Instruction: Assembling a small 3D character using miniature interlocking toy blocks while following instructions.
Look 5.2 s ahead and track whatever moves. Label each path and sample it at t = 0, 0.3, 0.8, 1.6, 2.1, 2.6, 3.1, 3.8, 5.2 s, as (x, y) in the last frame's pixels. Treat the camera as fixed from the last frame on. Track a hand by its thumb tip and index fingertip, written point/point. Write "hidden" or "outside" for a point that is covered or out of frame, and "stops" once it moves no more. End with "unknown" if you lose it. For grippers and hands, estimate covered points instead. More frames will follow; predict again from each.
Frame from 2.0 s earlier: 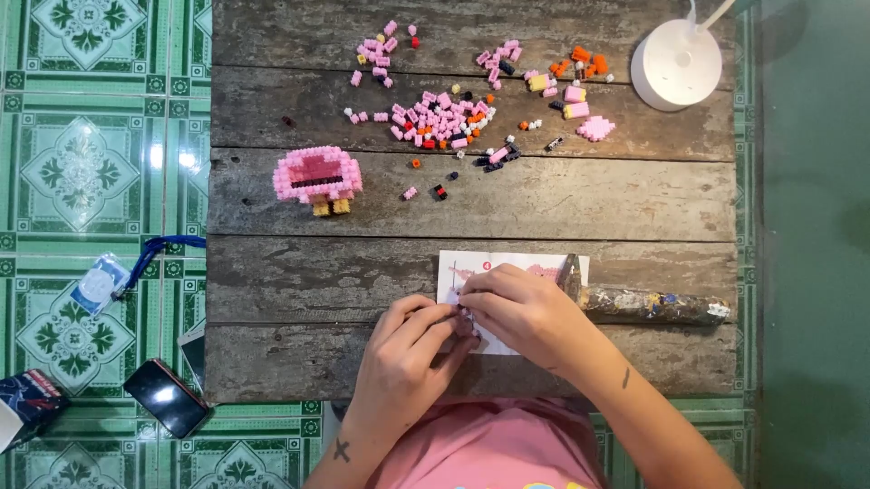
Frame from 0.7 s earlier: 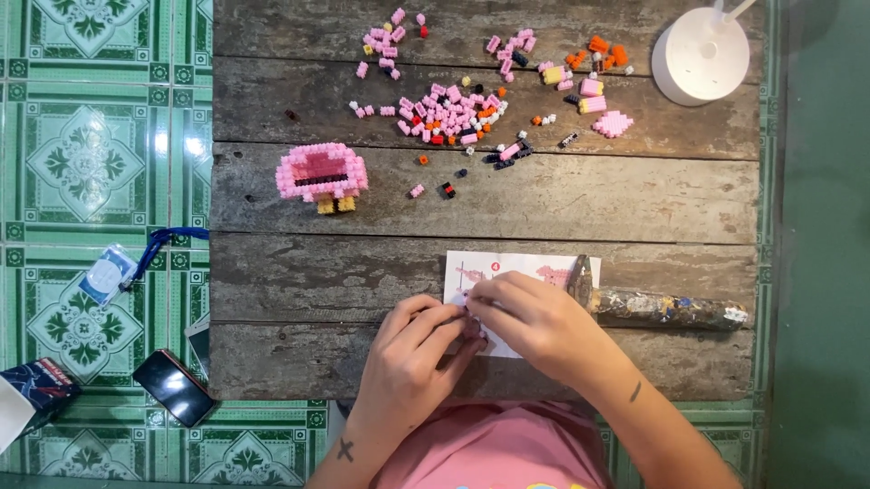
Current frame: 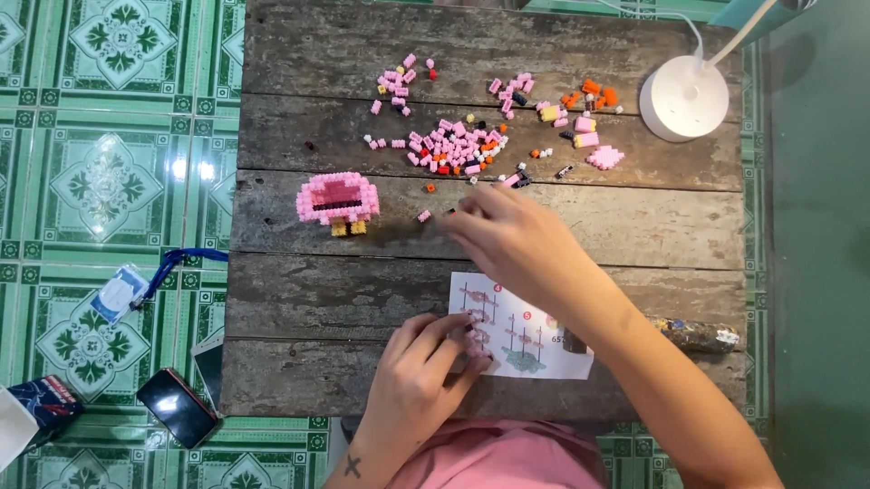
small pink block: (424, 215) (425, 215) (444, 255) (476, 321) (475, 321) hidden hidden hidden hidden
right hand: (451, 236)/(446, 227) (449, 226)/(444, 230) (515, 332)/(497, 315) (488, 335)/(483, 328) (485, 335)/(481, 328) (489, 333)/(486, 329) (434, 200)/(436, 191) (475, 284)/(473, 278) (482, 330)/(477, 327)

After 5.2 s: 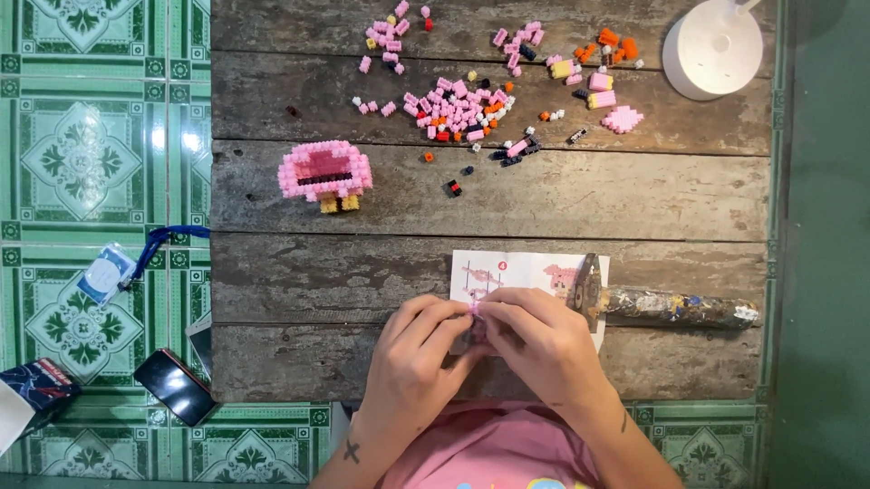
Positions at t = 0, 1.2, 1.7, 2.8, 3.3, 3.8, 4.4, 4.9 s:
ring-shaped pink block assembly: (478, 323) (476, 322) (485, 329) (489, 336) (493, 337) (490, 333) stops
small pink block: (387, 109) (387, 109) (387, 109) hidden hidden (499, 316) (495, 319) hidden
right hand: (488, 313)/(483, 309) (485, 320)/(481, 313) (423, 142)/(410, 131) (527, 320)/(516, 310) (516, 322)/(518, 323) (504, 327)/(502, 325) (502, 324)/(503, 328) (500, 326)/(498, 323)

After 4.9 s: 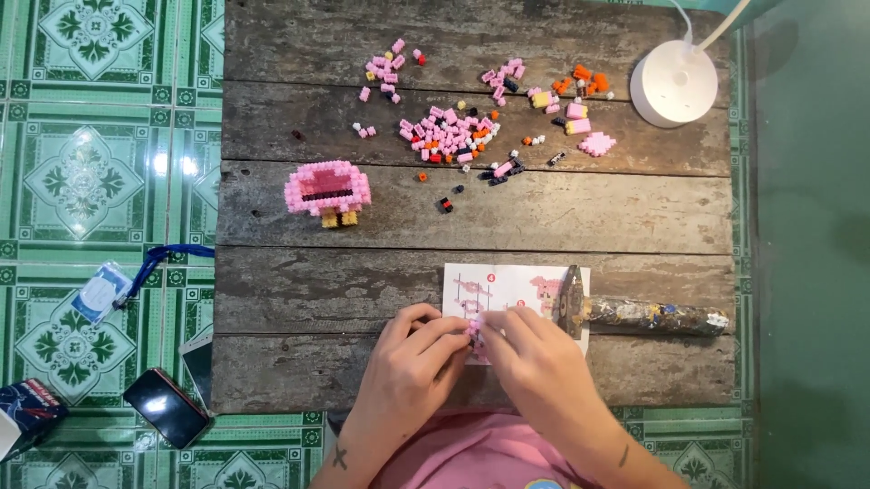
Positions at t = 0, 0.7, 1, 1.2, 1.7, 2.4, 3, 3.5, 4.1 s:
small pink block: (499, 91) (501, 98) (502, 100) (500, 127) (494, 201) (483, 322) (483, 322) hidden hidden
right hand: (489, 333)/(487, 331) (488, 110)/(489, 113) (513, 101)/(505, 98) (513, 103)/(508, 102) (496, 307)/(503, 303) (492, 324)/(500, 333) (490, 323)/(500, 333) (487, 337)/(491, 332) (406, 126)/(420, 128)

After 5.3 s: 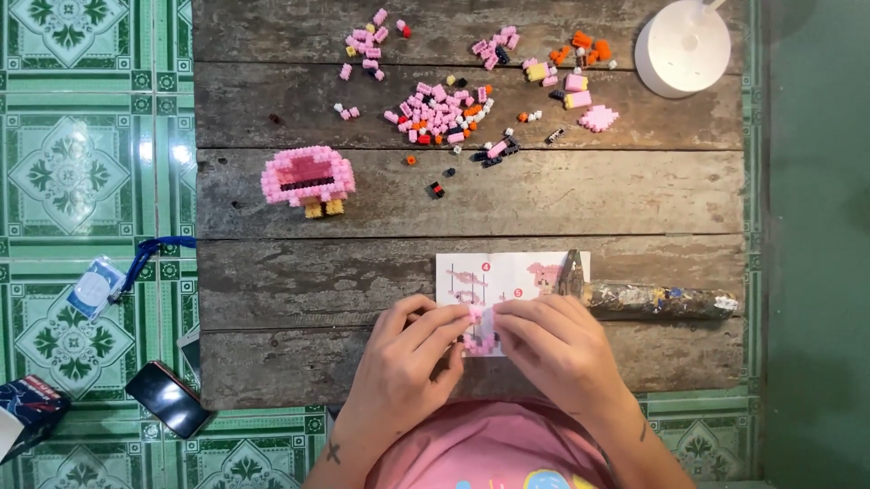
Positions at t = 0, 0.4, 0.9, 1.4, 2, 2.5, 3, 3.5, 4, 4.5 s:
left hand: (457, 341)/(467, 318) (455, 340)/(466, 317) (456, 341)/(467, 319) (459, 347)/(470, 322) (462, 348)/(466, 328) (473, 344)/(471, 324) (476, 347)/(472, 322) (476, 346)/(472, 321) (470, 345)/(470, 322) (478, 351)/(472, 325)
right hand: (495, 326)/(498, 322) (488, 324)/(493, 325) (487, 328)/(489, 326) (494, 245)/(481, 249) (427, 89)/(430, 92) (507, 327)/(512, 323) (503, 328)/(498, 326) (501, 328)/(499, 327) (498, 331)/(497, 329) (472, 212)/(466, 206)

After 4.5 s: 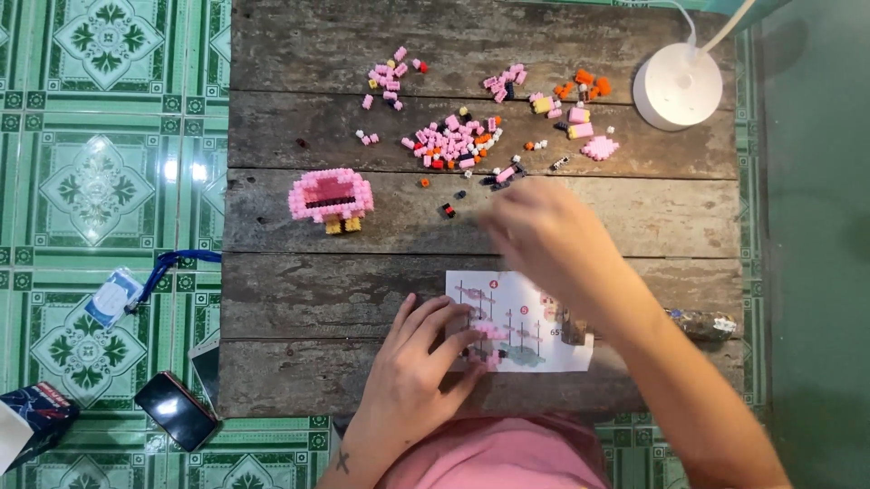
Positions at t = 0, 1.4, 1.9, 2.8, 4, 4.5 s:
left hand: (484, 363)/(479, 337) (476, 358)/(476, 335) (479, 357)/(475, 333) (477, 354)/(474, 333) (492, 354)/(484, 326) (495, 358)/(502, 333)
right hand: (480, 229)/(475, 223) (531, 342)/(529, 338) (516, 356)/(509, 346) (508, 345)/(505, 339) (447, 153)/(451, 144) (418, 153)/(439, 144)

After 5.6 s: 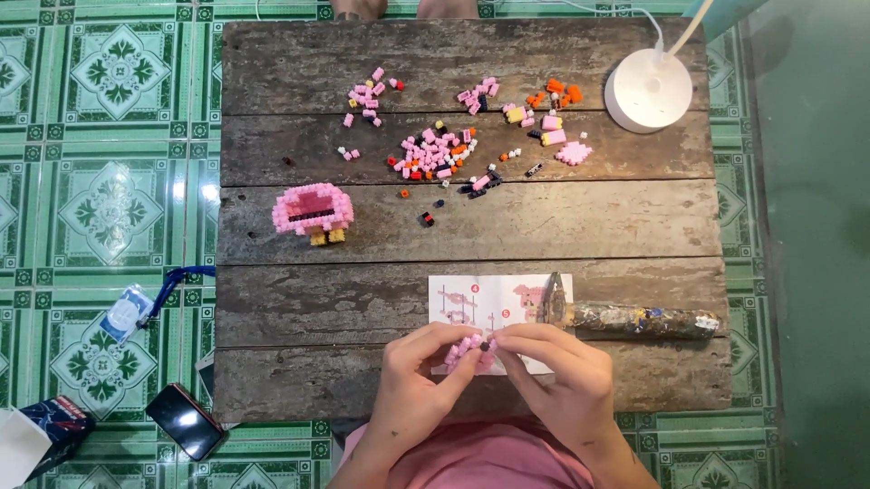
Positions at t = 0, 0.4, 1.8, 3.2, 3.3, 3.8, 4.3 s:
ring-shaped pink block assembly: (469, 353) (470, 353) (472, 353) (463, 314) (464, 313) (463, 319) (493, 297)
left hand: (477, 353)/(480, 342) (482, 351)/(487, 342) (484, 355)/(483, 334) (469, 326)/(471, 306) (469, 325)/(472, 305) (458, 325)/(463, 286) (339, 249)/(321, 187)
right hand: (501, 350)/(498, 347) (495, 352)/(491, 347) (498, 350)/(490, 336) (492, 354)/(480, 328) (495, 351)/(480, 328) (489, 329)/(487, 323) (519, 311)/(515, 312)

